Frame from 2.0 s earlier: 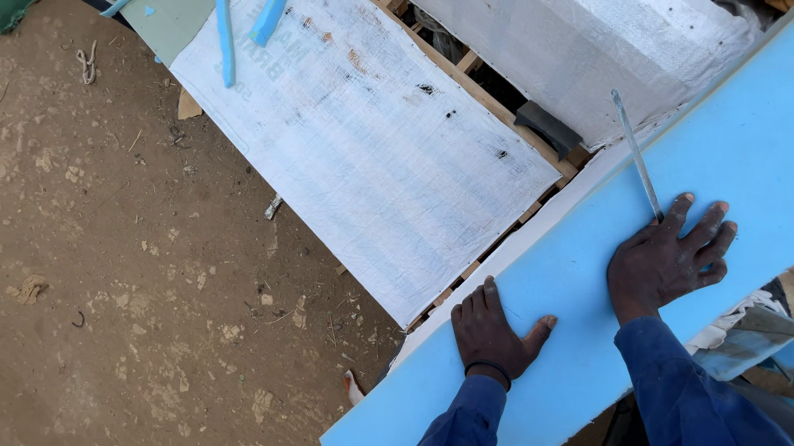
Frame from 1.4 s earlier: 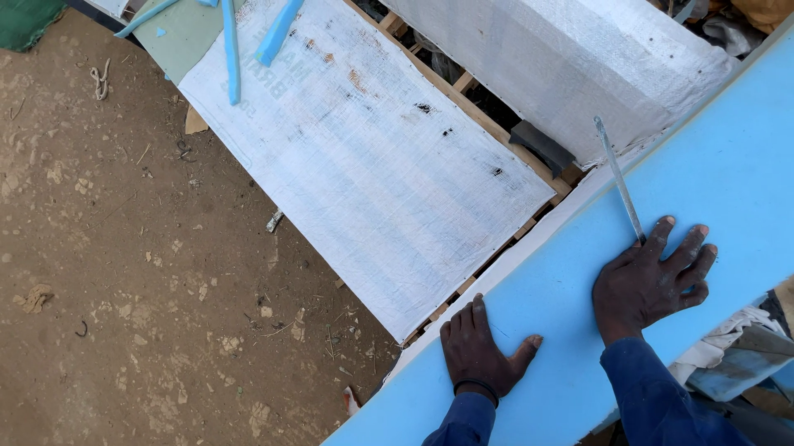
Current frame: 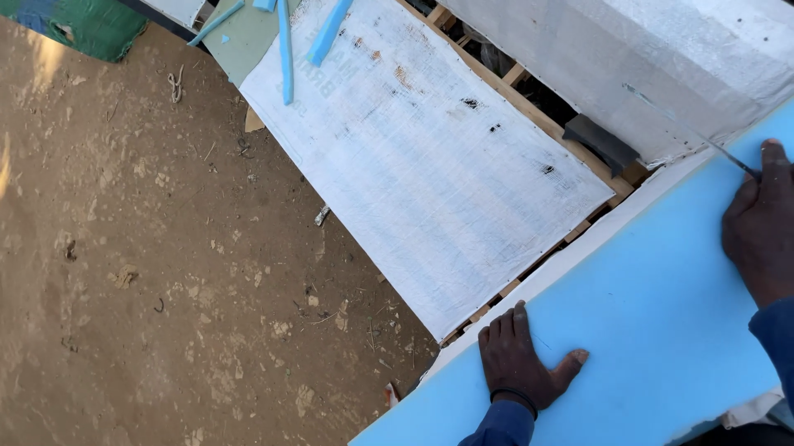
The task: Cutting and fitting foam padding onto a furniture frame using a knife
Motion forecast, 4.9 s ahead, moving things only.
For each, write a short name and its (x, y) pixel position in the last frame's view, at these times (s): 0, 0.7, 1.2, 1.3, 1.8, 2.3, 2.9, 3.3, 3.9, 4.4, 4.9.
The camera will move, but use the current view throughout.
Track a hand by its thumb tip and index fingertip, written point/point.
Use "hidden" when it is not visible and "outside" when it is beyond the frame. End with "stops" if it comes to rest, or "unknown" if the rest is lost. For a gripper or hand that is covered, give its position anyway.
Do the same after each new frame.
large blue foam sheet: (627, 310) (643, 318) (670, 275) (675, 274) (756, 227) outside outside outside outside outside outside
long thin knife: (717, 149) (712, 151) (710, 148) (711, 147) (708, 136) outside outside outside outside outside outside
left hand: (586, 355)/(522, 309) (590, 352)/(524, 305) (589, 349)/(524, 300) (587, 347)/(523, 300) (588, 311)/(532, 280) outside outside outside outside outside (781, 124)/(724, 151)
right hand: (747, 183)/(766, 147) (746, 183)/(764, 150) (743, 179)/(763, 145) (741, 178)/(762, 143) (755, 172)/(773, 137) outside outside outside outside outside outside

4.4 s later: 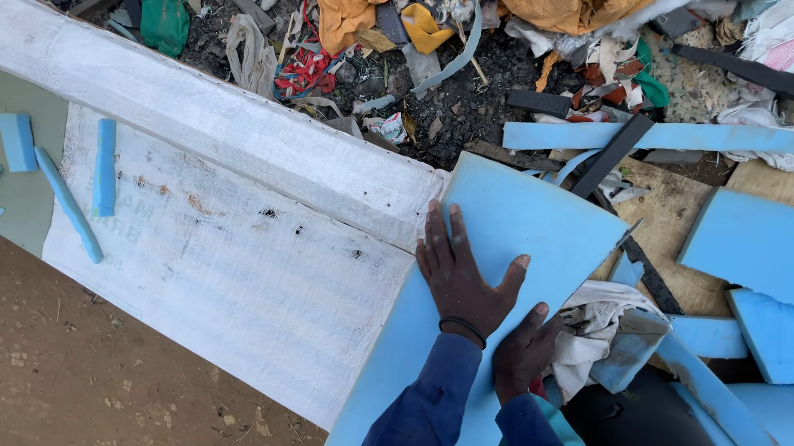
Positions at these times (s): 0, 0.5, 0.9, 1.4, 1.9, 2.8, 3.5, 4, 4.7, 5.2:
large blue foam sheet: (465, 310) (476, 311) (473, 307) (478, 308) (473, 319) (470, 319) (467, 332) (472, 333) (461, 338) (453, 371)
left hand: (519, 254)/(447, 209) (412, 291)/(402, 297) (413, 290)/(403, 296) (416, 290)/(401, 289) (413, 293)/(404, 293) (416, 288)/(405, 295) (410, 289)/(398, 299) (410, 288)/(402, 301) (408, 291)/(399, 297) (426, 377)/(374, 354)
right hand: (544, 308)/(539, 308) (536, 309)/(554, 305) (539, 309)/(559, 312) (541, 309)/(562, 311) (540, 312)/(545, 303) (528, 363)/(529, 357) (547, 304)/(549, 313) (540, 332)/(554, 343) (502, 370)/(524, 363) (504, 394)/(516, 390)

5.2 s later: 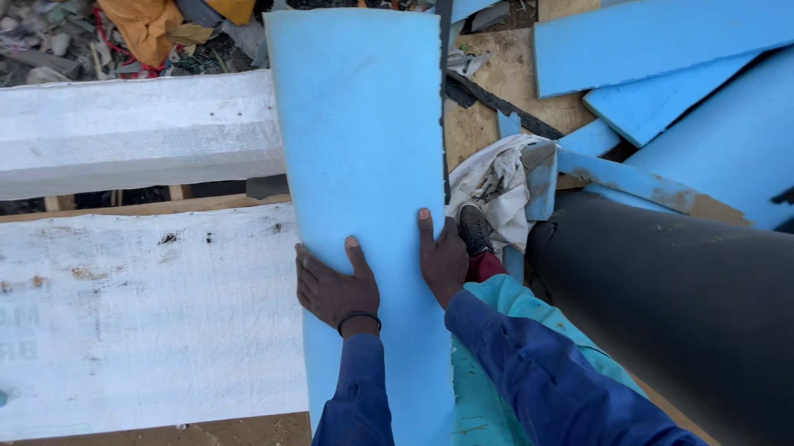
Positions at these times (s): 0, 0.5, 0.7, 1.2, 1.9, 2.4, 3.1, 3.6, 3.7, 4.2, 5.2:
large blue foam sheet: (376, 223) (376, 230) (372, 234) (373, 255) (376, 239) (372, 232) (371, 144) (353, 54) (353, 50) (359, 14) (373, 127)
long thin knife: hidden hidden hidden hidden hidden (490, 212) (485, 121) (443, 14) (439, 22) (470, 52) (500, 77)
left hand: (350, 233)/(300, 249) (358, 246)/(306, 263) (358, 248)/(305, 262) (350, 306)/(298, 325) (355, 305)/(300, 319) (354, 305)/(304, 320) (365, 12)/(291, 24) (365, 7)/(290, 3) (365, 4)/(290, 1) outside (422, 46)/(411, 54)
right hand: (422, 210)/(445, 221) (426, 231)/(438, 241) (422, 231)/(437, 238) (423, 286)/(449, 289) (417, 280)/(445, 280) (498, 256)/(508, 237) (502, 143)/(499, 137) (479, 22)/(467, 33) (476, 22)/(464, 34) (481, 38)/(461, 57) (524, 66)/(494, 78)

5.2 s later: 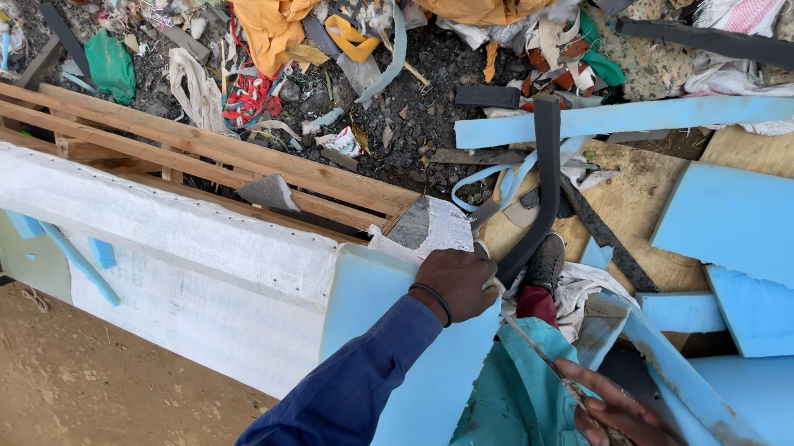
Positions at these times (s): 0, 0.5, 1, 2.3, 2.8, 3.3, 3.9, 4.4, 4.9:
large blue foam sheet: (409, 359) (412, 365) (412, 371) (409, 366) (406, 364) (389, 373) (377, 384) (363, 394) (374, 380)
long thin knife: (558, 374) (570, 388) (549, 362) (548, 366) (517, 376) (491, 370) (429, 347) (400, 335) hidden
blue foam offcut strip: hidden hidden hidden hidden hidden (451, 284) (450, 293) (453, 294) (315, 138)
left hand: (498, 288)/(487, 271) (499, 287)/(487, 271) (501, 290)/(492, 270) (501, 290)/(493, 274) (503, 290)/(499, 268) (422, 295)/(417, 251) (416, 288)/(399, 260) (418, 292)/(406, 259) (328, 191)/(287, 150)
right hand: (585, 395)/(555, 359) (577, 391)/(553, 357) (572, 372)/(548, 345) (556, 369)/(529, 339) (531, 380)/(504, 347) (505, 378)/(483, 348) (432, 341)/(416, 315) (403, 332)/(392, 305) unknown

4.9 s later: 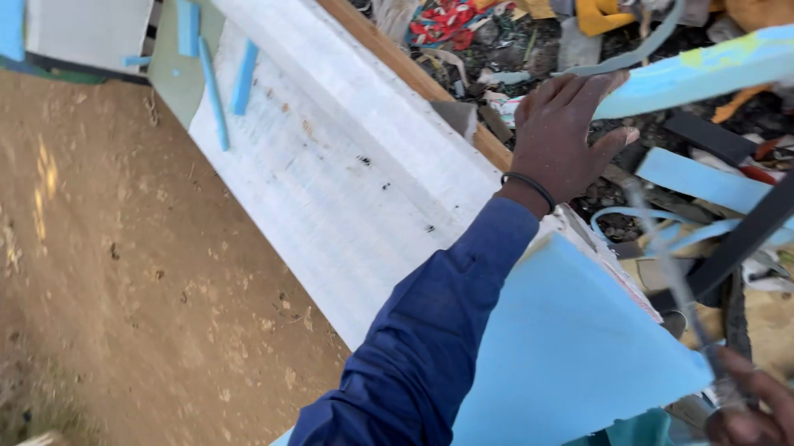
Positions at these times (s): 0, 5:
large blue foam sheet: (558, 359) outside
left hand: (637, 143)/(623, 75) outside

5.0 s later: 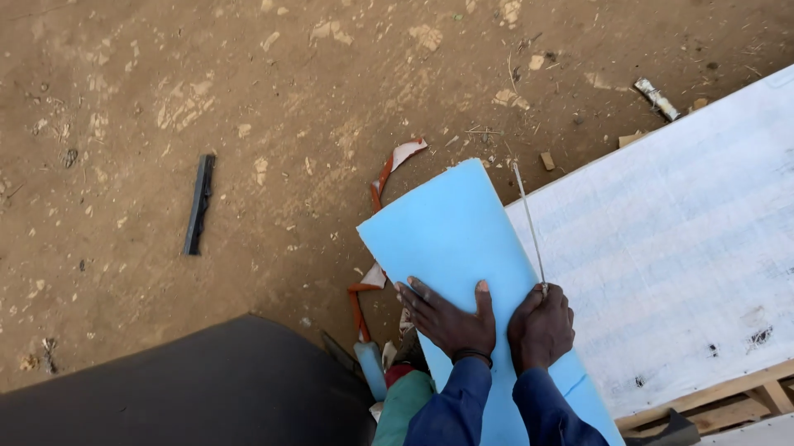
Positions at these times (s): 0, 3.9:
large blue foam sheet: (484, 304) (450, 219)
long thin knife: (533, 242) (521, 219)
left hand: (482, 280)/(408, 280) (467, 175)/(467, 187)
right hand: (541, 292)/(537, 293) (525, 217)/(509, 218)

